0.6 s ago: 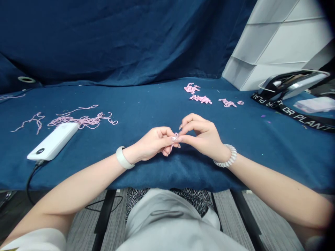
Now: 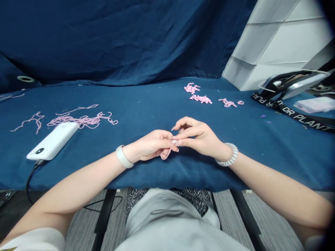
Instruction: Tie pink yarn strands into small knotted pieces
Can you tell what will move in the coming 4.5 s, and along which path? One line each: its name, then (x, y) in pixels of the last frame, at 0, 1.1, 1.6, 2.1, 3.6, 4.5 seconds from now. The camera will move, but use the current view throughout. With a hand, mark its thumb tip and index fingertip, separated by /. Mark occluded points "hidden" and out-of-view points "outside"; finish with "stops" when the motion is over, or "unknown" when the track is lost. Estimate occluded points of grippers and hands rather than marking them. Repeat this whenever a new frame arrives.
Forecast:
pink yarn strand tied into a small knot: (171, 146) (182, 132) (181, 130) (182, 133) (173, 129) (176, 131)
left hand: (180, 144)/(173, 146) (181, 140)/(182, 138) (175, 136)/(177, 139) (175, 142)/(177, 144) (174, 129)/(170, 129) (178, 132)/(171, 132)
right hand: (176, 143)/(172, 141) (186, 122)/(187, 128) (188, 118)/(188, 125) (182, 120)/(185, 127) (175, 127)/(179, 133) (179, 128)/(181, 133)

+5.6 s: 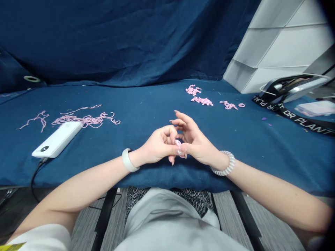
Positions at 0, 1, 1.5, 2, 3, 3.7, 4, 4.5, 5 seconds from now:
pink yarn strand tied into a small knot: (179, 145) (186, 150) (180, 142) (177, 137) (177, 135) (175, 133) (175, 133) (177, 136) (177, 139)
left hand: (186, 151)/(172, 139) (188, 152)/(186, 149) (183, 139)/(180, 141) (179, 133)/(178, 136) (178, 131)/(173, 134) (177, 129)/(173, 134) (178, 130)/(173, 134) (179, 136)/(172, 138) (182, 138)/(175, 140)
right hand: (177, 148)/(172, 117) (183, 153)/(189, 117) (190, 133)/(182, 120) (177, 135)/(179, 143) (177, 130)/(178, 140) (180, 135)/(178, 139) (178, 138)/(178, 141) (180, 139)/(179, 139) (179, 141)/(179, 145)

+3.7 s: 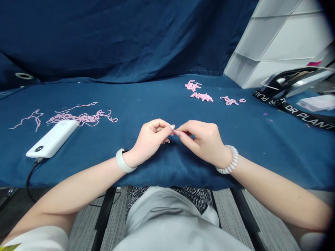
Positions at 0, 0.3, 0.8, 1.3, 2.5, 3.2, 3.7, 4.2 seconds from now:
pink yarn strand tied into a small knot: (174, 130) (174, 131) (176, 134) (176, 136) (175, 136) (177, 146) (175, 149) (174, 147)
left hand: (176, 127)/(172, 132) (177, 128)/(172, 131) (178, 133)/(171, 136) (182, 136)/(174, 137) (180, 133)/(171, 136) (183, 145)/(174, 145) (176, 130)/(171, 132) (177, 133)/(172, 137)
right hand: (179, 133)/(177, 137) (177, 136)/(178, 139) (179, 137)/(178, 137) (178, 139)/(179, 142) (180, 137)/(180, 136) (176, 148)/(178, 148) (176, 151)/(177, 154) (177, 148)/(179, 153)

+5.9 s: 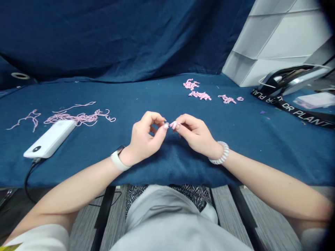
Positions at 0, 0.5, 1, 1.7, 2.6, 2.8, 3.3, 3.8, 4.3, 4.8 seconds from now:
left hand: (166, 127)/(164, 123) (171, 129)/(173, 126) (172, 129)/(173, 128) (174, 128)/(170, 129) (169, 124)/(168, 124) (174, 126)/(174, 126) (175, 127)/(168, 131) (172, 122)/(171, 129) (168, 119)/(170, 135) (172, 124)/(168, 130)
right hand: (174, 126)/(174, 130) (173, 126)/(175, 131) (173, 126)/(176, 131) (175, 128)/(172, 125) (181, 118)/(179, 122) (179, 120)/(177, 124) (177, 122)/(175, 125) (174, 123)/(177, 133) (178, 131)/(177, 131) (179, 131)/(174, 127)

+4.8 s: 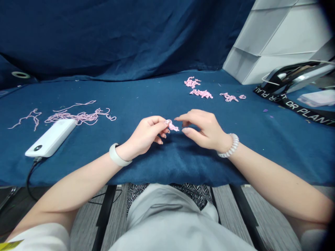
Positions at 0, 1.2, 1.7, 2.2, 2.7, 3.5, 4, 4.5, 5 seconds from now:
pink yarn strand tied into a small knot: (172, 126) (171, 123) (171, 124) (171, 123) (186, 99) hidden hidden hidden hidden
left hand: (173, 122)/(168, 128) (175, 127)/(173, 129) (175, 126)/(172, 131) (175, 124)/(172, 127) (166, 119)/(169, 125) (176, 142)/(175, 140) (169, 131)/(169, 130) (112, 118)/(113, 114) (114, 95)/(112, 98)
right hand: (180, 130)/(174, 125) (173, 127)/(177, 135) (175, 123)/(180, 134) (174, 123)/(178, 128) (188, 100)/(189, 103) (199, 75)/(201, 78) (198, 97)/(197, 97) (206, 96)/(208, 88) (207, 96)/(207, 91)

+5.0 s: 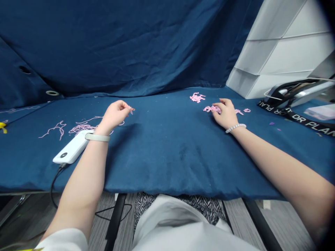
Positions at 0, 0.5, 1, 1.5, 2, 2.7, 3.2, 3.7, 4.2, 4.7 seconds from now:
long pink yarn strand: (122, 121) (144, 129) (150, 133) (170, 132) (184, 120) (177, 114) (175, 109) (195, 118) (196, 119) (188, 124)
left hand: (132, 110)/(129, 112) (170, 127)/(163, 123) (173, 140)/(174, 131) (170, 133)/(171, 134) (162, 128)/(162, 129) (146, 118)/(147, 120) (135, 104)/(134, 115) (168, 129)/(169, 126) (181, 125)/(178, 128) (162, 117)/(161, 119)
right hand: (213, 110)/(212, 105) (176, 128)/(171, 124) (172, 137)/(173, 143) (188, 126)/(189, 133) (211, 106)/(216, 115) (209, 116)/(212, 118) (217, 104)/(220, 111) (212, 107)/(213, 111) (219, 108)/(225, 112) (222, 107)/(226, 109)

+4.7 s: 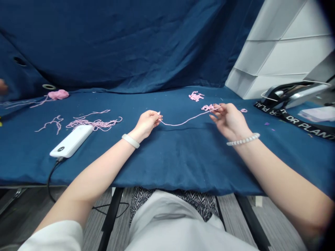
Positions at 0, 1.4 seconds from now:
long pink yarn strand: (185, 122) (177, 129)
right hand: (219, 106)/(223, 108) (200, 117)/(199, 106)

